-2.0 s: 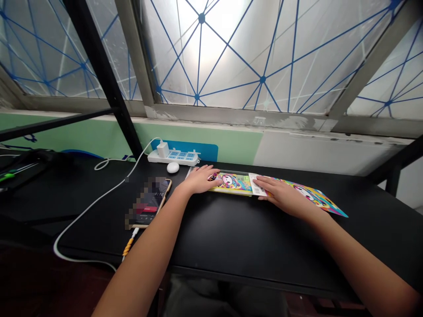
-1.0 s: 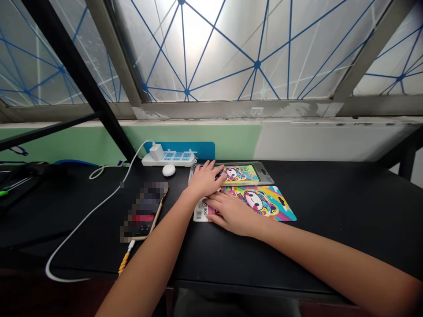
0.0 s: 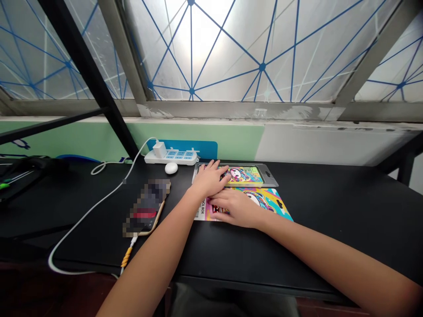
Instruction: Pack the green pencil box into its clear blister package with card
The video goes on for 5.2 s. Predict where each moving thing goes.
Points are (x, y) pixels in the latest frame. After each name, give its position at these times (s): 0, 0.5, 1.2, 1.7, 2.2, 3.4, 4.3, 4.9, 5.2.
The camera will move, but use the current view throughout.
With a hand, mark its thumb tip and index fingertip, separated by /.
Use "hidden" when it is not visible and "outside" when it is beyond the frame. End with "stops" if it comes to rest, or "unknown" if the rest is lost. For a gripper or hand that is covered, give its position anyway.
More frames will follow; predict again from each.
green cartoon pencil box: (231, 175) (233, 177) (229, 174) (234, 206) (240, 208) (243, 205) (238, 203) stops
left hand: (231, 176)/(228, 167) (231, 176)/(228, 169) (220, 171)/(213, 159) (215, 216)/(214, 199) (212, 224)/(204, 189) (212, 207)/(207, 203) (219, 219)/(202, 183) stops
right hand: (213, 215)/(209, 206) (243, 177)/(244, 169) (244, 176)/(245, 168) (264, 221)/(257, 214) (266, 227)/(260, 205) (271, 206)/(267, 199) (246, 198)/(248, 196) (243, 195)/(238, 195) (246, 191)/(239, 191)

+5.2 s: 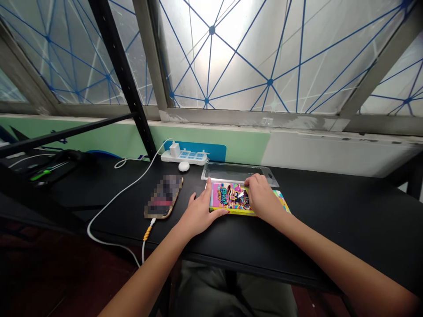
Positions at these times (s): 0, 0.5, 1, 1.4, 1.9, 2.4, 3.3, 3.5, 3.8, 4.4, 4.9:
green cartoon pencil box: (243, 198) (244, 200) (247, 202) (246, 200) (248, 165) (237, 168) (238, 174) (236, 174) (232, 173) (231, 172) (229, 183)
colorful printed backing card: (278, 198) (278, 198) (278, 198) (278, 198) (278, 198) (278, 198) (248, 199) (248, 200) (248, 200) (254, 212) (290, 195)
clear plastic blister tray: (239, 174) (239, 174) (239, 174) (239, 174) (239, 174) (239, 174) (239, 174) (239, 174) (239, 174) (235, 172) (234, 181)
left hand: (227, 209)/(212, 179) (215, 194)/(218, 187) (218, 199)/(215, 184) (215, 197)/(211, 179) (228, 175)/(223, 154) (219, 171)/(216, 160) (237, 177)/(236, 169) (232, 174)/(230, 167) (229, 172)/(227, 168) (228, 172)/(226, 165) (228, 172)/(224, 174)
right hand: (251, 189)/(244, 189) (260, 217)/(257, 217) (281, 226)/(276, 194) (282, 211)/(278, 194) (283, 180)/(283, 163) (261, 177)/(260, 168) (242, 208)/(235, 194) (242, 218)/(235, 191) (243, 205)/(239, 193) (247, 192)/(256, 195) (278, 179)/(286, 188)

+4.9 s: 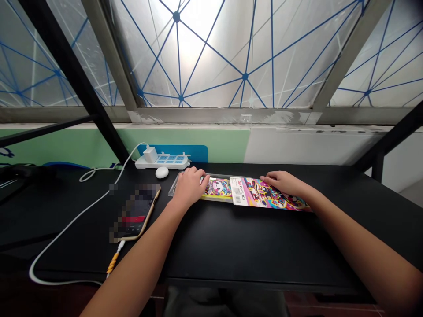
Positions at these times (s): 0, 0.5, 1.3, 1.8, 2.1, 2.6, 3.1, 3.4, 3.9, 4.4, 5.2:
green cartoon pencil box: (210, 188) (215, 189) (215, 190) (224, 193) (226, 192) (231, 188) hidden hidden hidden hidden hidden
colorful printed backing card: (272, 194) (275, 196) (283, 192) (272, 196) (275, 194) (275, 191) (243, 189) (242, 189) (240, 190) stops
clear plastic blister tray: (212, 188) (215, 188) (216, 190) (223, 191) (221, 189) (222, 187) hidden hidden hidden hidden hidden
left hand: (208, 176)/(205, 178) (217, 185)/(216, 175) (218, 186)/(219, 179) (230, 191)/(226, 177) (219, 179)/(219, 170) (201, 165)/(202, 163) (190, 164)/(199, 162) (188, 164)/(194, 164) (198, 175)/(193, 165) (198, 171)/(199, 169) (200, 173)/(200, 168)
right hand: (260, 178)/(268, 186) (254, 182)/(257, 186) (263, 178)/(267, 181) (248, 180)/(252, 184) (254, 180)/(259, 183) (258, 181)/(260, 172) (214, 180)/(217, 165) (216, 180)/(219, 164) (254, 173)/(256, 176) (252, 175)/(255, 182) (252, 175)/(257, 184)

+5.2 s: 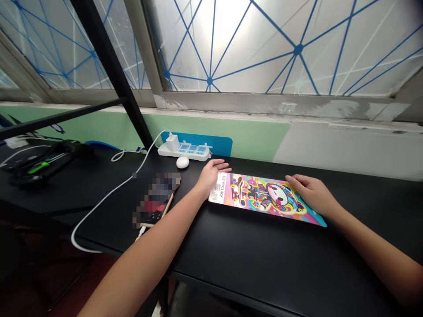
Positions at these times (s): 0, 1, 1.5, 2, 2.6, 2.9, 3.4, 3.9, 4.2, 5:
green cartoon pencil box: hidden (248, 187) (250, 189) (255, 184) (266, 189) (257, 185) (242, 183) (230, 181) (224, 180) (245, 183)
colorful printed backing card: (264, 196) (247, 198) (250, 202) (254, 189) (267, 185) (258, 184) (255, 187) (271, 192) (282, 193) (317, 197)
clear plastic blister tray: hidden (248, 186) (253, 190) (257, 183) (271, 188) (260, 187) (243, 185) (228, 183) (221, 182) (247, 184)
left hand: (222, 169)/(223, 162) (230, 164)/(232, 171) (239, 201)/(240, 176) (237, 194)/(247, 170) (246, 185)/(246, 157) (242, 186)/(237, 186) (213, 170)/(213, 166) (222, 173)/(224, 166) (215, 170)/(217, 167) (248, 183)/(245, 172)
right hand: (286, 179)/(289, 190) (280, 204)/(271, 185) (271, 200)/(266, 186) (273, 207)/(275, 173) (284, 195)/(293, 177) (275, 197)/(272, 189) (266, 205)/(266, 189) (226, 210)/(222, 184) (240, 215)/(234, 183) (275, 201)/(262, 185)

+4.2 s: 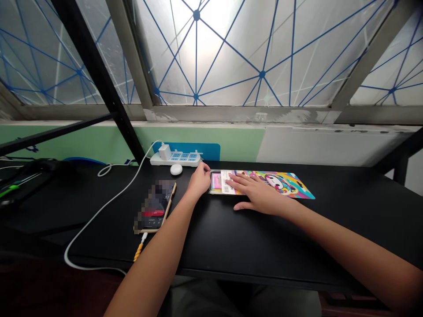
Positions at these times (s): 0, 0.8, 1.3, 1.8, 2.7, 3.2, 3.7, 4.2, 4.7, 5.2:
green cartoon pencil box: (217, 181) (236, 181) (224, 174) (228, 175) (232, 176) (232, 176) (233, 177) (229, 177) (231, 177) (244, 204)
colorful printed backing card: (266, 184) (297, 183) (328, 188) (259, 204) (251, 199) (249, 213) stops
clear plastic blister tray: (215, 182) (239, 180) (229, 175) (233, 175) (240, 176) stops
left hand: (208, 173)/(209, 170) (237, 180)/(234, 172) (224, 173)/(221, 165) (226, 175)/(225, 169) (230, 176)/(234, 170) (231, 176)/(233, 171) (230, 176)/(228, 170) (218, 179)/(210, 163) (218, 181)/(211, 169) (212, 204)/(217, 193)
right hand: (234, 208)/(226, 182) (262, 193)/(250, 181) (283, 183)/(265, 174) (217, 231)/(209, 210) (217, 216)/(208, 206) (236, 184)/(238, 188) (243, 179)/(244, 171) (246, 182)/(247, 170) (248, 182)/(246, 170) (278, 213)/(267, 203)

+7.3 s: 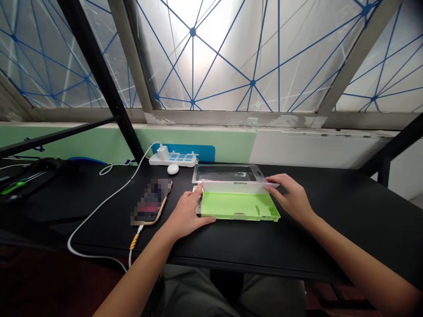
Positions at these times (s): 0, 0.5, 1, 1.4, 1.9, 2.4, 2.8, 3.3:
left hand: (214, 219)/(204, 183) (214, 213)/(208, 190) (207, 199)/(207, 204) (209, 200)/(209, 194) (216, 214)/(201, 179) (211, 204)/(209, 191) (212, 208)/(205, 186) (194, 197)/(201, 184)
right hand: (268, 186)/(265, 184) (265, 216)/(257, 201) (266, 203)/(260, 190) (258, 194)/(257, 194) (230, 190)/(233, 193) (233, 184)/(234, 188) (253, 244)/(248, 220) (269, 208)/(263, 189)

